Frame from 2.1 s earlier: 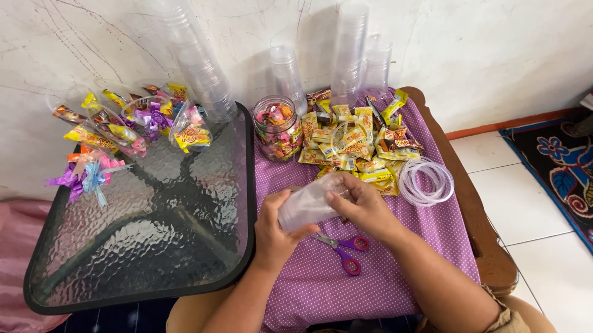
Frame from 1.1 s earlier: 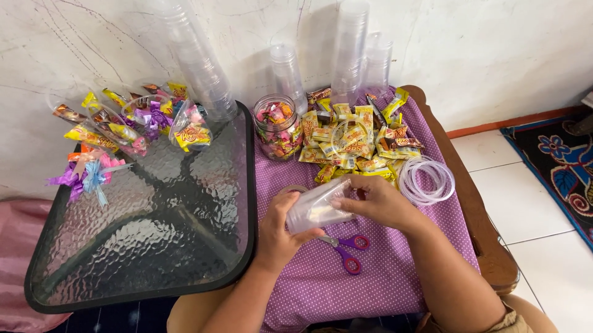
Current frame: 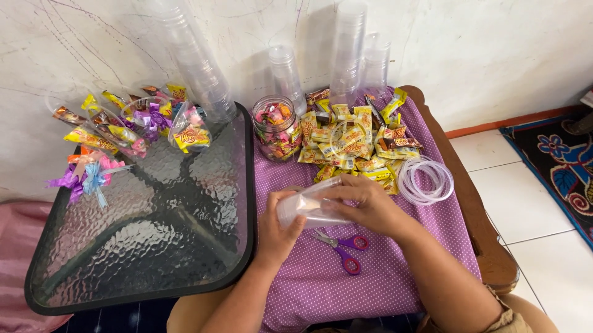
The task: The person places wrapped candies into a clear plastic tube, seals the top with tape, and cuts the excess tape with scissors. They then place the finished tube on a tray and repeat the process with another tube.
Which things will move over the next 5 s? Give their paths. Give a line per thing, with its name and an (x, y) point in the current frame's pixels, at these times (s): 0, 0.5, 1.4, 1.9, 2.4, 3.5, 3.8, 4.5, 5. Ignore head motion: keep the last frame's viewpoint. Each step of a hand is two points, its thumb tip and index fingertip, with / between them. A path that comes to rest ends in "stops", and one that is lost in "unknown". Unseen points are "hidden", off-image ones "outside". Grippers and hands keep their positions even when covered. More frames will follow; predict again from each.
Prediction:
nested clear plastic cups: (309, 205) (305, 203) (306, 204) (307, 205) (306, 206) (301, 196) (305, 203) stops
left hand: (311, 218)/(297, 196) (300, 211)/(291, 196) (299, 208)/(295, 196) (297, 209)/(294, 197) (288, 206)/(294, 202) (290, 212)/(284, 185) (299, 214)/(291, 190) (292, 212)/(294, 187) (304, 215)/(297, 191)
right hand: (328, 207)/(318, 198) (335, 209)/(316, 204) (330, 209)/(315, 207) (334, 200)/(317, 205) (336, 198)/(321, 208) (326, 201)/(321, 198) (325, 210)/(324, 211) (323, 216)/(330, 216) (328, 206)/(340, 201)

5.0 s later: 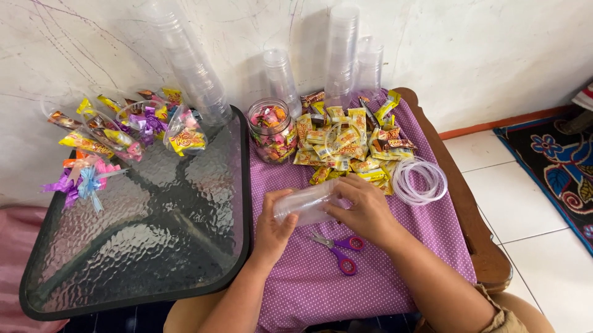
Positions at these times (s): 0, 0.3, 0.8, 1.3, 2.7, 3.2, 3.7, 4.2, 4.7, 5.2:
nested clear plastic cups: (305, 203) (305, 205) (305, 204) (306, 205) (302, 202) (303, 206) (293, 201) (289, 200) (276, 199) (303, 212)
single clear plastic cup: hidden hidden hidden hidden hidden hidden hidden (325, 178) (352, 189) (338, 262)
left hand: (299, 216)/(292, 193) (298, 214)/(293, 192) (303, 216)/(293, 193) (309, 222)/(292, 193) (286, 212)/(288, 195) (292, 215)/(289, 194) (274, 206)/(278, 195) (261, 201)/(273, 192) (226, 209)/(258, 190) (262, 207)/(295, 187)
right hand: (323, 208)/(335, 203) (319, 209)/(322, 204) (324, 209)/(328, 205) (317, 213)/(319, 202) (316, 211)/(313, 209) (316, 207)/(311, 200) (323, 210)/(313, 212) (328, 198)/(333, 202) (364, 159)/(363, 169) (300, 251)/(298, 186)

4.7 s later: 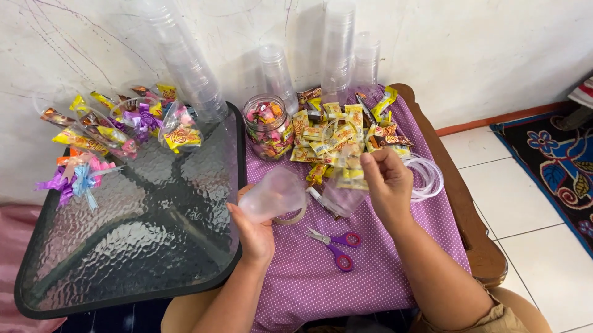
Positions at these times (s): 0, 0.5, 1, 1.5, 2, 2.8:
nested clear plastic cups: (272, 195) (300, 208) (304, 197) (329, 100) (272, 71) (266, 71)
single clear plastic cup: (348, 185) (334, 257) (317, 251) (289, 213) stops
left hand: (223, 205)/(255, 187) (258, 203)/(292, 183) (326, 254)/(324, 202) (302, 220)/(276, 176) stops
right hand: (360, 155)/(360, 165) (297, 247)/(295, 182) (307, 224)/(314, 180) (326, 101)/(334, 76) (257, 69)/(281, 42) (237, 101)/(228, 70)

